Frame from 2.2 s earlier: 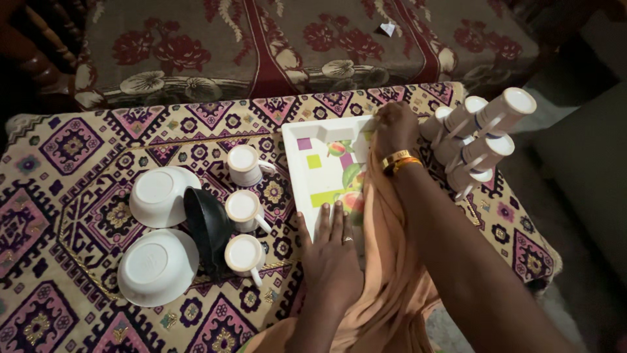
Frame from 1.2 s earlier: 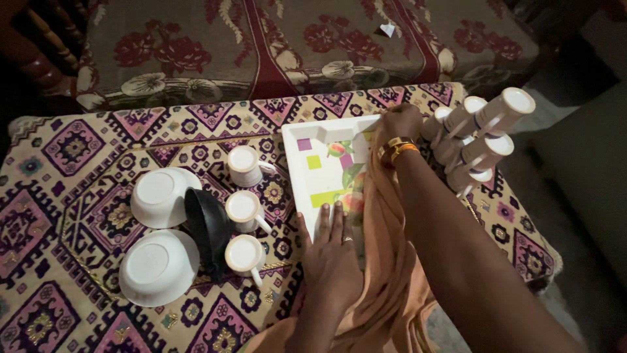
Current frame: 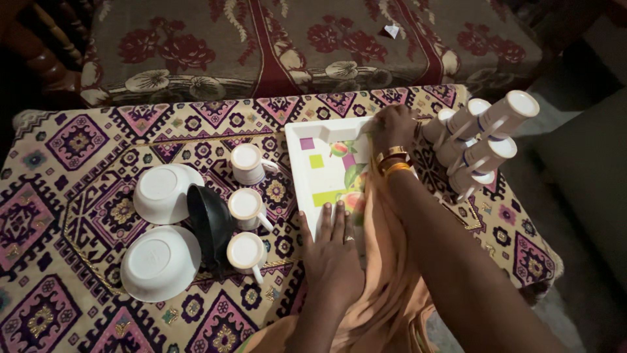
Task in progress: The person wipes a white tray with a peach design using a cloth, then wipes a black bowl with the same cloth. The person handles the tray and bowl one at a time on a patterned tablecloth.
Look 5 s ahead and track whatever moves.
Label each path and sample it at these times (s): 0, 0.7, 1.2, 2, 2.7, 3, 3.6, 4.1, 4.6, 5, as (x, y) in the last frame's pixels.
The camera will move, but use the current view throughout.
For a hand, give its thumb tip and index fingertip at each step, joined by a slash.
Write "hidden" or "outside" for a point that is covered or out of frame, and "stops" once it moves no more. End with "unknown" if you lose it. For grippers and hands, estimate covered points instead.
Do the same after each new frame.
peach-orange cloth: (387, 270) (383, 272) (383, 275) (381, 275) (380, 281) (379, 286) (377, 286) (377, 289) (375, 298) (378, 296)
right hand: (383, 118)/(383, 116) (365, 130)/(360, 128) (363, 132)/(360, 130) (364, 137)/(357, 129) (364, 149)/(361, 138) (365, 160)/(367, 136) (364, 153)/(370, 130) (363, 153)/(373, 127) (355, 166)/(376, 143) (359, 155)/(391, 131)

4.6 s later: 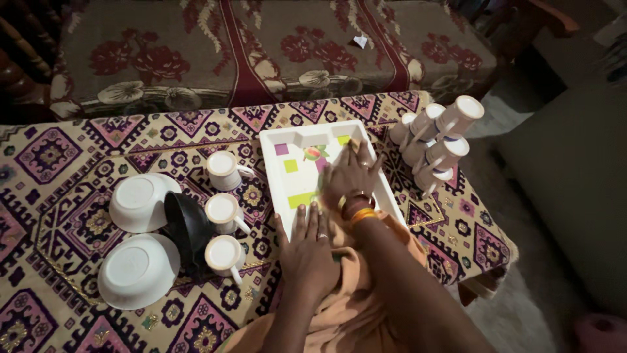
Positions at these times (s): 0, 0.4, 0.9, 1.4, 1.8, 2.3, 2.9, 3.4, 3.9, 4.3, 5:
peach-orange cloth: (353, 289) (356, 287) (354, 303) (361, 306) (372, 272) (366, 287) (367, 273) (362, 289) (365, 272) (364, 274) (364, 293)
left hand: (340, 249)/(320, 209) (340, 243)/(320, 209) (339, 247)/(317, 208) (353, 254)/(316, 208) (344, 256)/(315, 208) (345, 257)/(316, 208) (333, 240)/(318, 210) (338, 245)/(318, 210) (334, 241)/(322, 209) (329, 237)/(322, 208) (338, 238)/(318, 208)
right hand: (330, 165)/(349, 142) (333, 154)/(362, 131) (372, 216)/(394, 194) (390, 212)/(384, 198) (368, 150)/(366, 144) (379, 177)/(376, 171) (363, 139)/(362, 135) (381, 181)/(380, 181) (360, 133)/(362, 129) (366, 147)/(366, 143) (384, 227)/(399, 218)

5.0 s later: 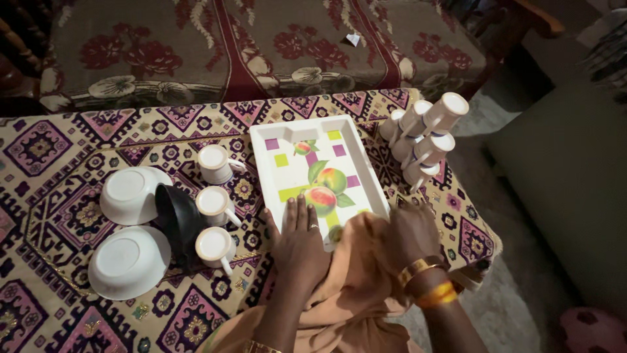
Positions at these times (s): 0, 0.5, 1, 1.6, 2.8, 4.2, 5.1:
peach-orange cloth: (353, 286) (354, 274) (348, 284) (348, 279) (345, 282) (341, 288) (350, 288)
left hand: (327, 233)/(309, 203) (327, 233)/(310, 204) (337, 235)/(310, 207) (334, 234)/(311, 203) (326, 233)/(314, 212) (286, 230)/(264, 204) (280, 228)/(264, 200)
right hand: (372, 222)/(387, 214) (339, 163)/(342, 137) (345, 190)/(351, 170) (311, 155)/(322, 128) (298, 180)/(283, 149) (304, 213)/(288, 180) (333, 193)/(318, 158)

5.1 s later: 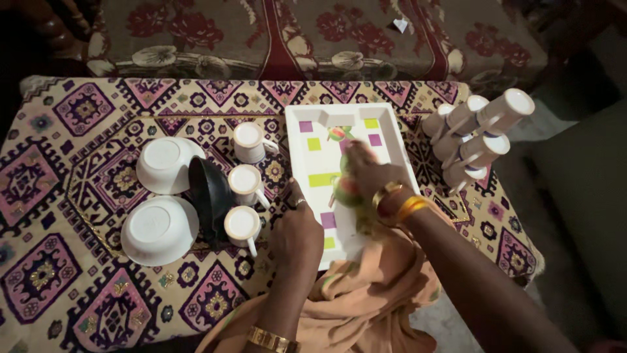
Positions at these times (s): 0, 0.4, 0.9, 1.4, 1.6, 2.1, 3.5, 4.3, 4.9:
peach-orange cloth: (367, 286) (362, 296) (366, 300) (359, 332) (358, 339) (348, 343) (328, 345) (334, 342) (335, 344)
right hand: (360, 187)/(349, 149) (338, 215)/(322, 182) (380, 207)/(388, 155) (408, 273)/(389, 246) (396, 282)/(387, 243) (376, 276)/(365, 249) (338, 263)/(326, 251) (330, 254)/(327, 254) (339, 252)/(329, 246)

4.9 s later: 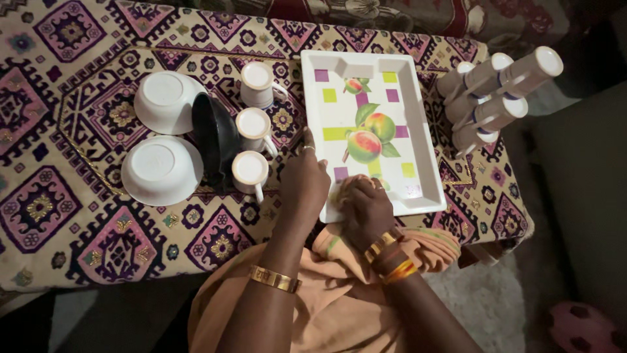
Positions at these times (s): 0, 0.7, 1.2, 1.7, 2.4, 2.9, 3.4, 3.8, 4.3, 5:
peach-orange cloth: (338, 289) (346, 288) (348, 290) (334, 294) (324, 298) (328, 294) (332, 297) (332, 295) stops
right hand: (348, 204)/(339, 197) (348, 207)/(342, 198) (344, 208)/(335, 194) (323, 252)/(322, 215) (324, 246)/(322, 222) (323, 222)/(330, 201) (333, 211)/(336, 201) (331, 206)/(336, 196) (342, 212)/(345, 204) (330, 200)/(330, 200)

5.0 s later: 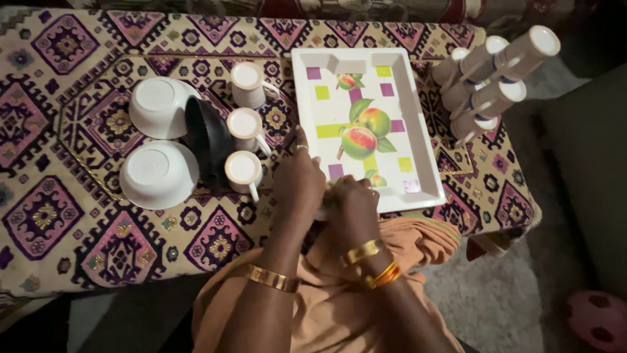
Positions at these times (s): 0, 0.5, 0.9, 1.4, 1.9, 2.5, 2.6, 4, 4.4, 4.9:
peach-orange cloth: (333, 286) (339, 288) (348, 285) (341, 283) (334, 287) (336, 286) (336, 284) (345, 283) stops
left hand: (315, 159)/(295, 128) (310, 157)/(297, 132) (310, 154)/(302, 141) (316, 157)/(301, 135) (313, 157)/(299, 127) stops
right hand: (328, 195)/(329, 195) (332, 210)/(328, 206) (358, 214)/(354, 204) (335, 202)/(328, 187) (320, 205)/(316, 199) (325, 189)/(324, 184) (323, 186)/(320, 179) (375, 220)/(376, 196) (375, 222)/(367, 201) (371, 219)/(366, 206)

